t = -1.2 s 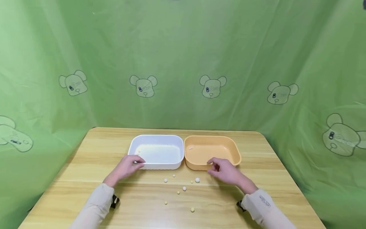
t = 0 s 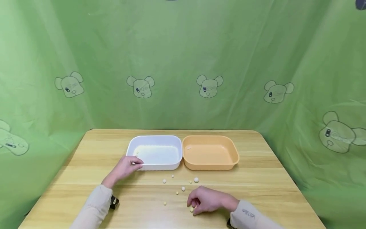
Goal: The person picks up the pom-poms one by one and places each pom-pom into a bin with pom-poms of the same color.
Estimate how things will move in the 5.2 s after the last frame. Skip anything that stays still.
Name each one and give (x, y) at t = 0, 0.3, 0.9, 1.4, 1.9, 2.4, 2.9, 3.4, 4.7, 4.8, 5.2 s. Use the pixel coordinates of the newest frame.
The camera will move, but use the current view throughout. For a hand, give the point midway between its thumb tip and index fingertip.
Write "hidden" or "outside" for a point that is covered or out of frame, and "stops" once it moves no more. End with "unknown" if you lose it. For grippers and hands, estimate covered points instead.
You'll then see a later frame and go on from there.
larger yellow pom-pom: (192, 209) (191, 210) (192, 208) (192, 203) (191, 192) (191, 179) (189, 166) (182, 158) (174, 153) stops
right hand: (200, 209) (199, 210) (200, 209) (201, 204) (199, 192) (199, 179) (197, 166) (191, 158) (183, 153) stops

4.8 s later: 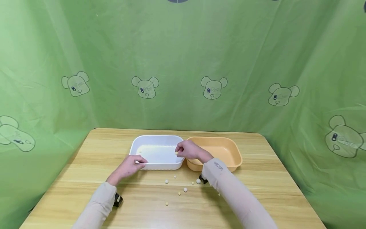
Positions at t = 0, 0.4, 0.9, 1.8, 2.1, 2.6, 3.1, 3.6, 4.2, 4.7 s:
larger yellow pom-pom: (177, 153) (177, 151) (176, 149) (165, 161) stops
right hand: (186, 154) (186, 152) (186, 151) (187, 148) (191, 151) (196, 162) (202, 175) (204, 181) stops

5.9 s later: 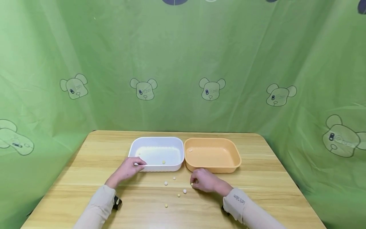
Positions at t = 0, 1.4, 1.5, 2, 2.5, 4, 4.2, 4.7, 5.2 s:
small yellow pom-pom: (192, 184) (188, 173) (188, 171) (187, 164) (184, 159) (178, 150) (177, 150) (176, 149) (174, 160)
right hand: (200, 183) (197, 172) (197, 171) (195, 164) (194, 158) (188, 150) stops

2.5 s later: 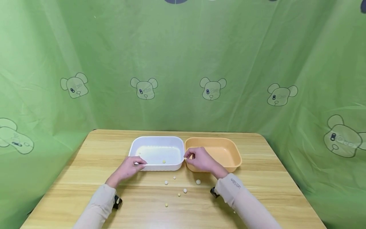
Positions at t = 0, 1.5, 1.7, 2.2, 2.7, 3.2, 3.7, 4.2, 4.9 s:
small yellow pom-pom: (185, 158) (178, 150) (178, 149) (176, 149) (175, 160) stops
right hand: (194, 158) (188, 150) (188, 149) (187, 149) (186, 149) (190, 153) (193, 166) (192, 182) (188, 192)

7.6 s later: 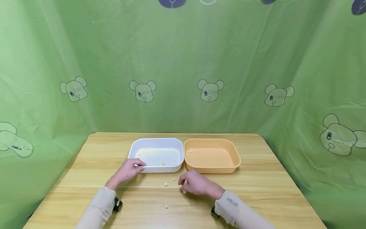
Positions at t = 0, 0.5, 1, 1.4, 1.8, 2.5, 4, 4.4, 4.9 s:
small yellow pom-pom: (180, 186) (182, 182) (184, 177) (184, 172) (184, 168) (181, 163) (176, 153) stops
right hand: (189, 186) (191, 181) (193, 176) (193, 172) (193, 169) (190, 163) (186, 153) stops

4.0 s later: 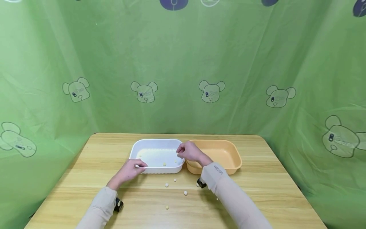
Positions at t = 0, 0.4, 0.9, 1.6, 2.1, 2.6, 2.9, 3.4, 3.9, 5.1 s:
right hand: (187, 154) (187, 152) (187, 151) (187, 149) (186, 148) (188, 151) (190, 156) (189, 169) (186, 182) (179, 206)

